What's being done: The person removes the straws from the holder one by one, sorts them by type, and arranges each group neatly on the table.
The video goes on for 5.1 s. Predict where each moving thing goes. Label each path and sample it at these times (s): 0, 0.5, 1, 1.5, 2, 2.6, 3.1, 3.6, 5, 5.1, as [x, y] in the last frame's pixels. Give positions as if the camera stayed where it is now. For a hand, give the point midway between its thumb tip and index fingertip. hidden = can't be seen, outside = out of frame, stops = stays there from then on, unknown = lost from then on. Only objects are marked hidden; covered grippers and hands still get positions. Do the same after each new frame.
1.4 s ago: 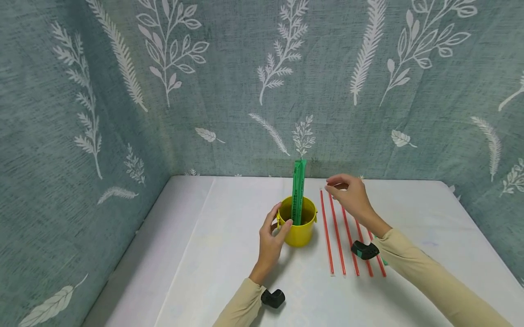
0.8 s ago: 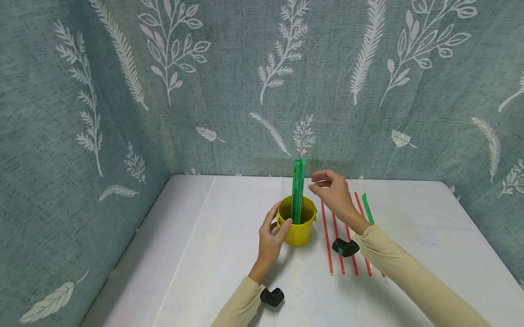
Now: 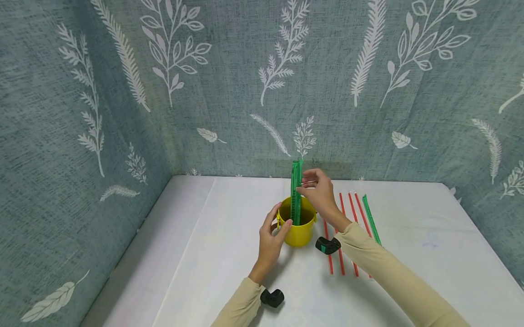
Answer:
green wrapped straw: [299, 193] [300, 193] [304, 192] [310, 187] [316, 184] [332, 174] [344, 172] [357, 176] [388, 202] [390, 203]
right hand: [293, 180] [293, 182] [298, 179] [306, 173] [313, 168] [333, 156] [346, 152] [357, 156] [380, 176] [381, 177]

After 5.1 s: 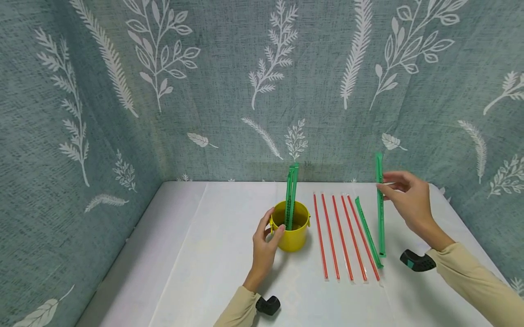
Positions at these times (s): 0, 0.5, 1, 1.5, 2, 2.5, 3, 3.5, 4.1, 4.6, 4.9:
green wrapped straw: [381, 205] [385, 214] [384, 217] [379, 220] [377, 227] [371, 231] stops
right hand: [372, 179] [373, 184] [371, 189] [367, 194] [365, 203] [359, 211] [359, 208] [347, 195] [328, 186] [316, 184] [307, 182]

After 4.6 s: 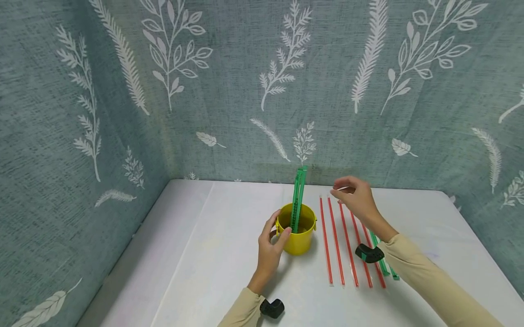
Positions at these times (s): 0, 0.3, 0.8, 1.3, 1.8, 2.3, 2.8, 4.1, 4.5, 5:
green wrapped straw: [300, 200] [300, 200] [300, 200] [299, 200] [303, 200] [309, 195] [316, 194] [337, 176] [349, 174] [365, 182]
right hand: [325, 187] [316, 185] [303, 183] [295, 185] [298, 184] [304, 180] [311, 180] [338, 159] [349, 157] [362, 162]

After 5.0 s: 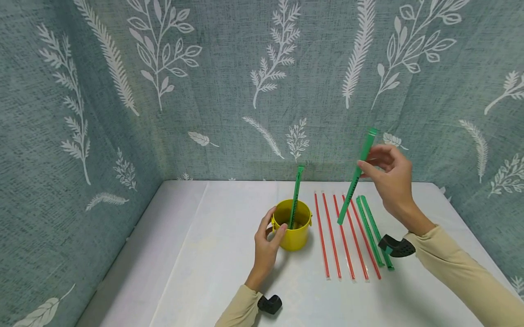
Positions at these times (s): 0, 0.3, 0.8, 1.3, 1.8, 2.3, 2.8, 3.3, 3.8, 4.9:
green wrapped straw: [357, 176] [369, 180] [375, 188] [383, 197] [390, 205] [398, 216] [391, 223] [386, 227] stops
right hand: [354, 157] [360, 161] [369, 167] [378, 172] [384, 177] [385, 186] [375, 193] [372, 199] [369, 205] [366, 205]

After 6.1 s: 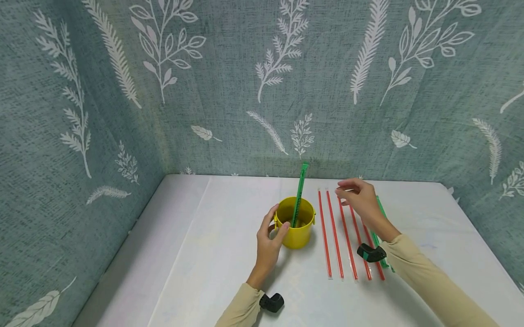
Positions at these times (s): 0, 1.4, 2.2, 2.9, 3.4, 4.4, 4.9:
green wrapped straw: [299, 195] [299, 195] [299, 195] [307, 192] [320, 183] [373, 183] [386, 193]
right hand: [329, 186] [298, 179] [295, 182] [303, 177] [318, 163] [373, 161] [381, 171]

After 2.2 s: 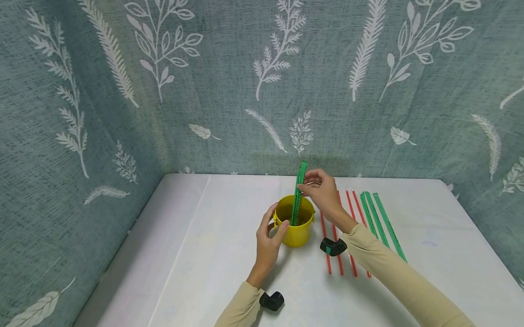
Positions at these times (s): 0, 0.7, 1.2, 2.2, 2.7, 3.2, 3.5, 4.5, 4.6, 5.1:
green wrapped straw: [298, 193] [306, 190] [318, 181] [372, 181] [385, 191] [397, 201] [406, 208] [402, 225] [402, 226] [401, 231]
right hand: [294, 180] [302, 175] [317, 161] [371, 159] [380, 169] [389, 174] [392, 177] [386, 197] [386, 199] [383, 206]

